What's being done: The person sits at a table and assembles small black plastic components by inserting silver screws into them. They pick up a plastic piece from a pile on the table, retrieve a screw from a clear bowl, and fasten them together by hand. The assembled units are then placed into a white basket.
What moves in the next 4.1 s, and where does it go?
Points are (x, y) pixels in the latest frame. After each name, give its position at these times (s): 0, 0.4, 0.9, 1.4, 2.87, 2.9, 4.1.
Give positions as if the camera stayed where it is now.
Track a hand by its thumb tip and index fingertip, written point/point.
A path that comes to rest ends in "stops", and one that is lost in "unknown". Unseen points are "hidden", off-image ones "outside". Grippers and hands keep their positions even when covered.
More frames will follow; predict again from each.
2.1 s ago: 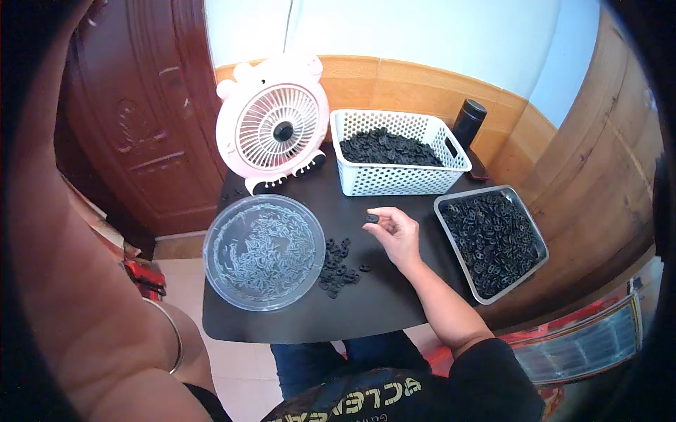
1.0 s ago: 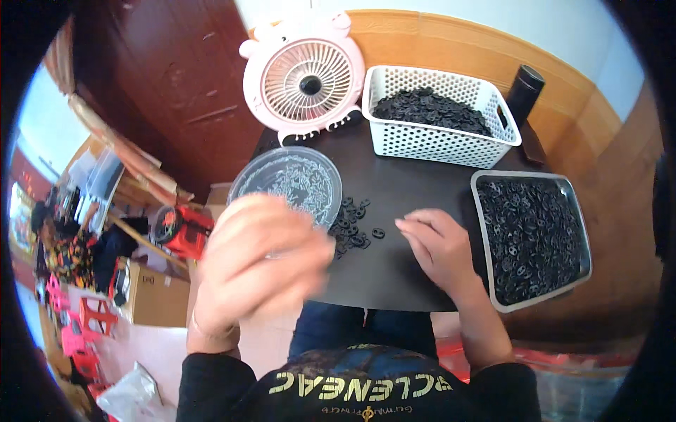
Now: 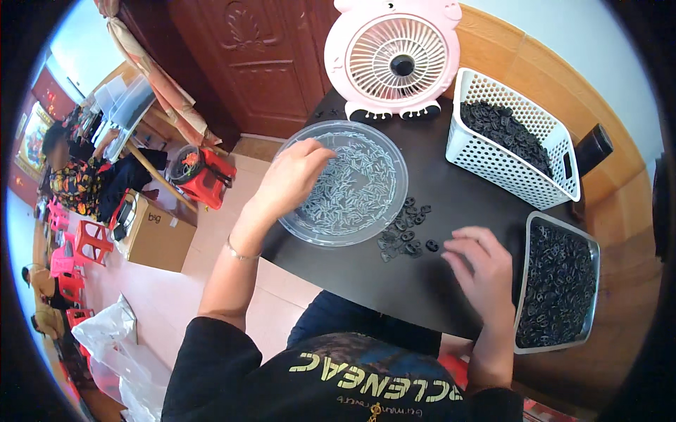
left hand: (324, 162)/(332, 153) (331, 151)/(339, 147) (333, 147)/(336, 145) (331, 147)/(330, 141) (425, 201)/(428, 205) stops
right hand: (453, 253)/(457, 246) (452, 227)/(455, 221) (455, 223)/(457, 218) (451, 224)/(453, 219) (442, 215)/(442, 201) stops

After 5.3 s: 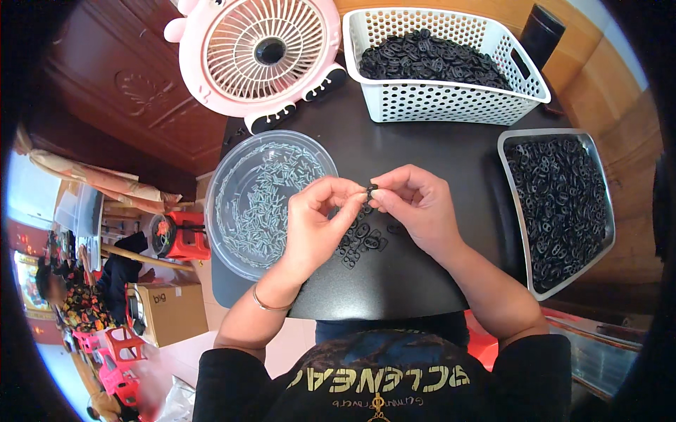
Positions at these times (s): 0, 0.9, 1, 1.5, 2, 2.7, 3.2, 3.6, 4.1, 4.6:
small black plastic insert: (372, 190) (371, 191) (371, 192) (405, 154) (405, 154) (400, 167) (386, 186) stops
black oval plastic shell: (393, 229) (393, 229) (393, 229) (393, 229) (383, 219) (369, 203) (358, 188) (365, 191) stops
small silver screw: hidden hidden hidden (396, 152) (397, 152) (392, 168) (377, 189) (374, 192) hidden hidden
left hand: (358, 194)/(360, 192) (360, 197)/(359, 197) (359, 196)/(358, 197) (377, 211)/(374, 185) (385, 236)/(395, 222) (365, 201)/(375, 191) (349, 185)/(353, 175) (356, 193)/(357, 181) stops
right hand: (380, 193)/(376, 183) (378, 196)/(376, 185) (378, 197)/(374, 187) (409, 162)/(401, 146) (410, 159)/(402, 144) (400, 173)/(395, 159) (388, 193)/(381, 178) stops

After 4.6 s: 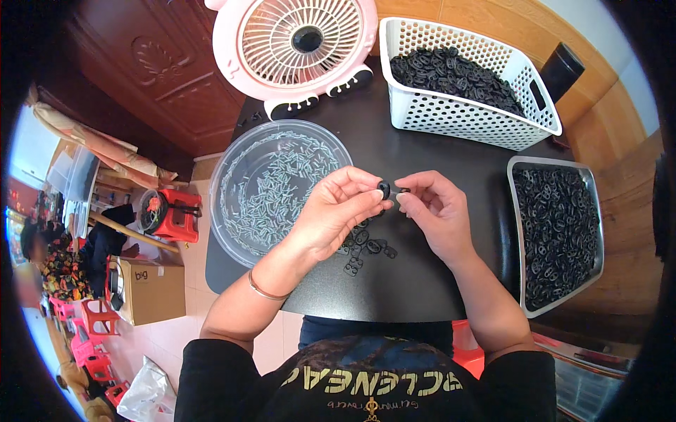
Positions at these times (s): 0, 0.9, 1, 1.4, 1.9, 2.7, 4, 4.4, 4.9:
black oval plastic shell: (383, 190) (391, 191) (389, 191) (389, 190) (392, 192) (391, 196) (393, 203) stops
right hand: (403, 200)/(400, 184) (402, 198)/(403, 187) (401, 199)/(402, 187) (399, 200)/(402, 188) (400, 202)/(405, 193) (393, 210)/(395, 181) (388, 217)/(391, 188) stops

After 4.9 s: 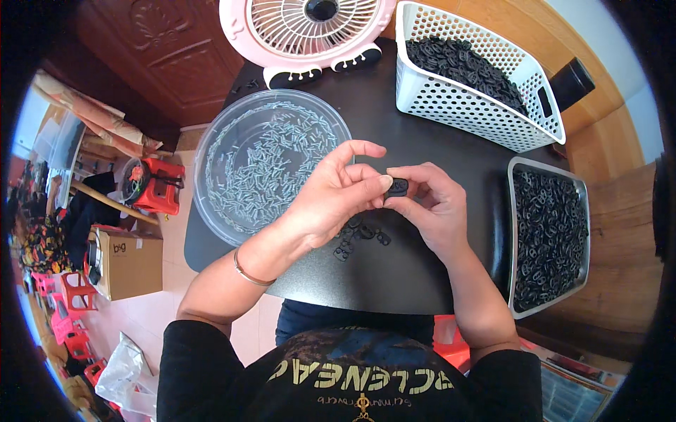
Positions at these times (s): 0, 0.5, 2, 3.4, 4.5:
small black plastic insert: hidden hidden (379, 191) (393, 172) (394, 168)
left hand: (387, 181)/(382, 155) (379, 173)/(376, 144) (294, 135)/(289, 131) (374, 176)/(374, 141) (378, 177)/(376, 145)
right hand: (387, 203)/(393, 175) (408, 160)/(417, 131) (386, 196)/(383, 185) (400, 177)/(400, 154) (401, 176)/(395, 161)

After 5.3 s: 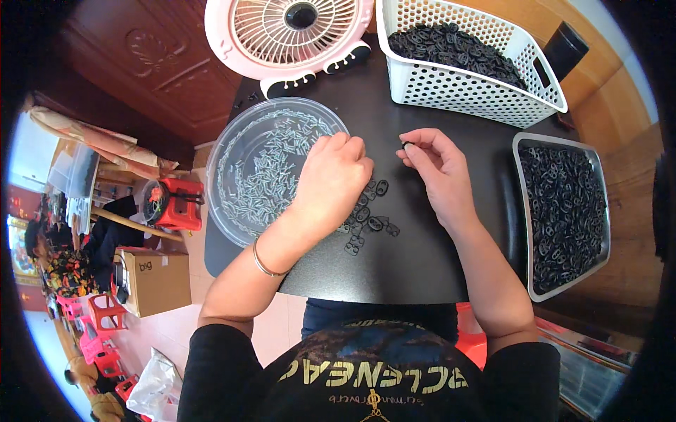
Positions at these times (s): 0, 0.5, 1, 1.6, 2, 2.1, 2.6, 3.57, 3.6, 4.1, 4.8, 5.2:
small black plastic insert: (406, 146) (401, 151) (398, 150) (390, 159) (391, 159) (391, 158) (386, 164) (392, 158) (392, 158) (388, 159) (392, 156) (385, 162)
left hand: (359, 174)/(364, 167) (354, 174)/(358, 168) (370, 175)/(371, 168) (377, 168)/(379, 157) (376, 167)/(377, 139) (376, 167)/(375, 137) (376, 171)/(371, 131) (378, 168)/(375, 142) (378, 168)/(375, 145) (378, 158)/(376, 167) (371, 152)/(374, 157) (375, 157)/(377, 168)
right hand: (412, 147)/(404, 139) (404, 153)/(398, 146) (405, 153)/(399, 145) (398, 166)/(394, 150) (396, 166)/(394, 150) (395, 167)/(393, 151) (393, 170)/(391, 160) (397, 164)/(394, 154) stops

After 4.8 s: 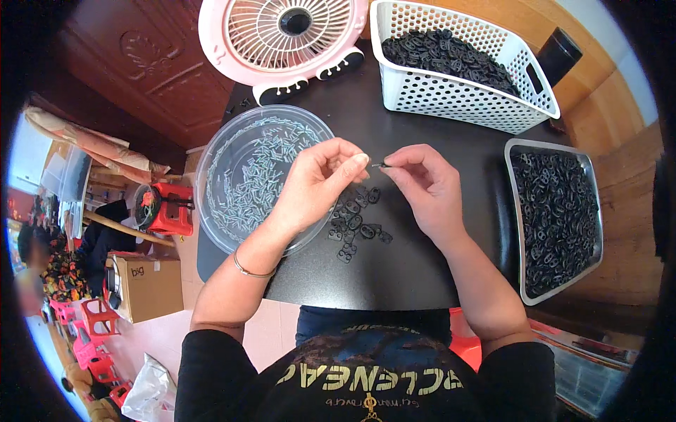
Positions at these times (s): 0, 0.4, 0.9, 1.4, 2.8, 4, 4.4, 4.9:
small black plastic insert: (384, 165) (377, 170) (379, 171) (383, 169) (402, 151) (389, 163) (392, 161) (388, 165)
small silver screw: (375, 166) hidden hidden hidden (393, 151) (380, 163) (383, 162) hidden
left hand: (363, 161)/(366, 165) (367, 165)/(369, 176) (370, 168)/(368, 175) (364, 161)/(368, 168) (373, 199)/(371, 175) (361, 162)/(370, 145) (362, 160)/(369, 145) (369, 169)/(374, 151)
right hand: (390, 172)/(390, 162) (391, 173)/(388, 163) (387, 174)/(379, 162) (390, 170)/(384, 161) (407, 152)/(402, 145) (394, 166)/(391, 155) (394, 169)/(394, 155) (390, 173)/(391, 161)

